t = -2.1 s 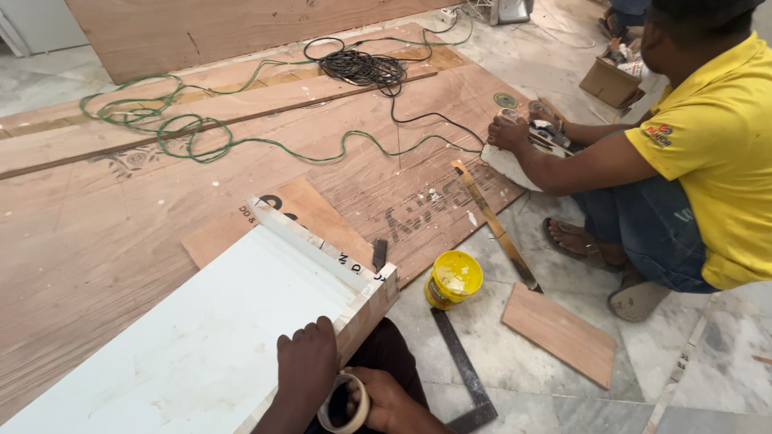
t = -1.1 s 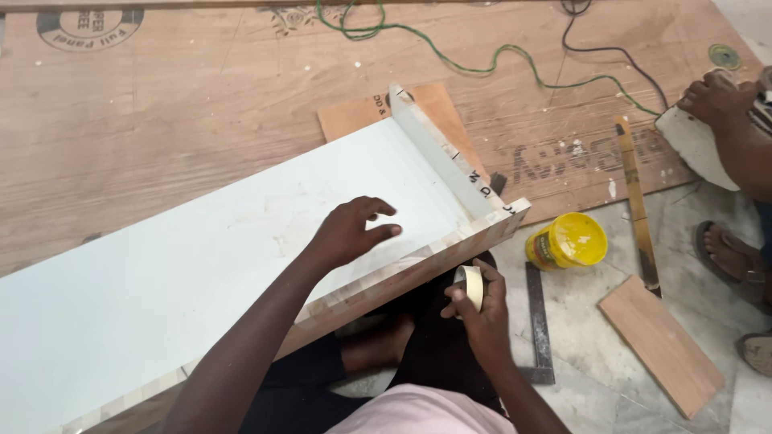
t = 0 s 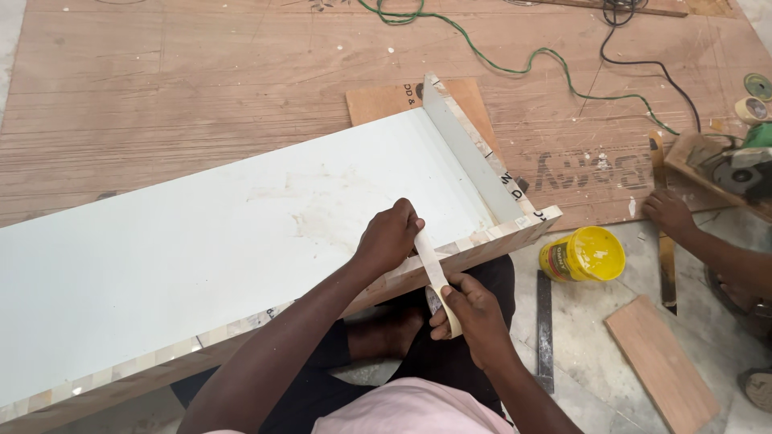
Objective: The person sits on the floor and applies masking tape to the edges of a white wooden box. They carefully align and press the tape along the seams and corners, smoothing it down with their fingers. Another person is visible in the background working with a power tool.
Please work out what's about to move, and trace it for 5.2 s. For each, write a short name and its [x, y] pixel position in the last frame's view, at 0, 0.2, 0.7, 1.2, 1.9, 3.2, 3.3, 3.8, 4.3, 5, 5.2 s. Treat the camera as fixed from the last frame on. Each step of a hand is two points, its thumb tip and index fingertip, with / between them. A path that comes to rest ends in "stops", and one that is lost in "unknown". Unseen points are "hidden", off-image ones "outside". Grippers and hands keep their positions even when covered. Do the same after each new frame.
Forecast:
roll of cream masking tape: [444, 313] [445, 312] [444, 314] [439, 313] [432, 312] [412, 323] [448, 313] [518, 252] [549, 264] [513, 289] [510, 282]
left hand: [421, 218]/[410, 224] [423, 219]/[414, 226] [423, 220]/[412, 227] [417, 224]/[409, 231] [417, 258]/[403, 260] [414, 278]/[413, 262] [416, 277]/[414, 259] [421, 238]/[405, 260] [417, 242]/[390, 263] [345, 328]/[319, 300] [330, 332]/[321, 283]
right hand: [447, 288]/[437, 283] [447, 289]/[437, 287] [443, 287]/[435, 290] [439, 282]/[430, 293] [430, 280]/[421, 291] [426, 292]/[422, 293] [442, 296]/[446, 290] [414, 275]/[480, 241] [444, 271]/[518, 244] [505, 298]/[515, 282] [498, 297]/[501, 285]

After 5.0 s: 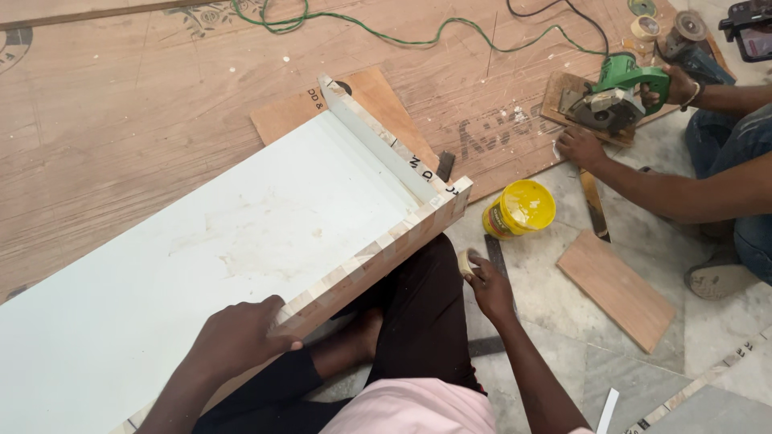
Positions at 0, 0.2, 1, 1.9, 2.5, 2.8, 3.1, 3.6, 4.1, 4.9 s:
white wooden box with taped edges: [205, 277] [208, 288] [166, 303] [179, 302] [172, 309] [170, 299] [154, 270] [145, 220] [145, 172] [93, 183]
roll of cream masking tape: [467, 264] [466, 257] hidden hidden hidden [472, 294] [472, 294] [472, 294] [472, 294] hidden
left hand: [300, 348]/[270, 327] [284, 357]/[266, 309] [305, 332]/[294, 291] [213, 401]/[190, 353] [169, 403]/[136, 392] [125, 391]/[95, 369] [57, 344]/[26, 321] [14, 207]/outside [9, 141]/outside outside
right hand: [465, 274]/[471, 255] [460, 274]/[461, 261] [332, 296]/[311, 271] [319, 312]/[319, 282] [304, 315]/[313, 284] [288, 286]/[291, 257] [243, 229]/[252, 206] [202, 128]/[234, 125] [177, 74]/[182, 45] [183, 123]/[143, 49]

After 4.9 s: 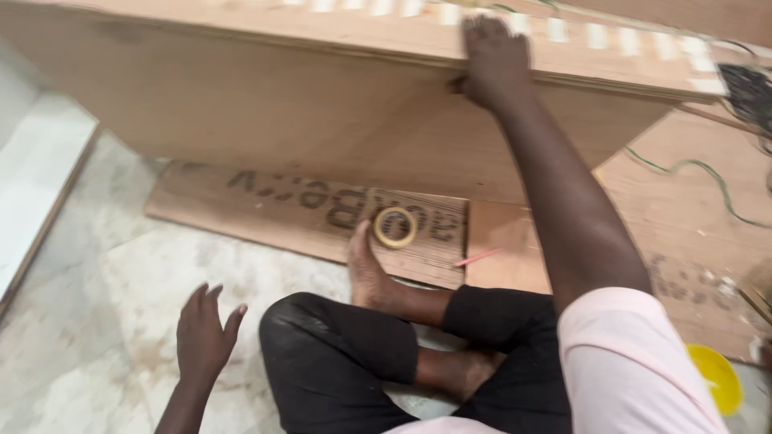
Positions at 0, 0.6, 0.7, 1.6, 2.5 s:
white wooden box with taped edges: [344, 96] [286, 85] [295, 94] [353, 116] [333, 145]
left hand: [246, 300]/[217, 278] [248, 361]/[208, 355] [253, 352]/[213, 346] [295, 79]/[262, 15] [288, 134]/[299, 133]
right hand: [449, 88]/[469, 15] outside [362, 3]/outside [399, 105]/[420, 102] [438, 129]/[430, 119]

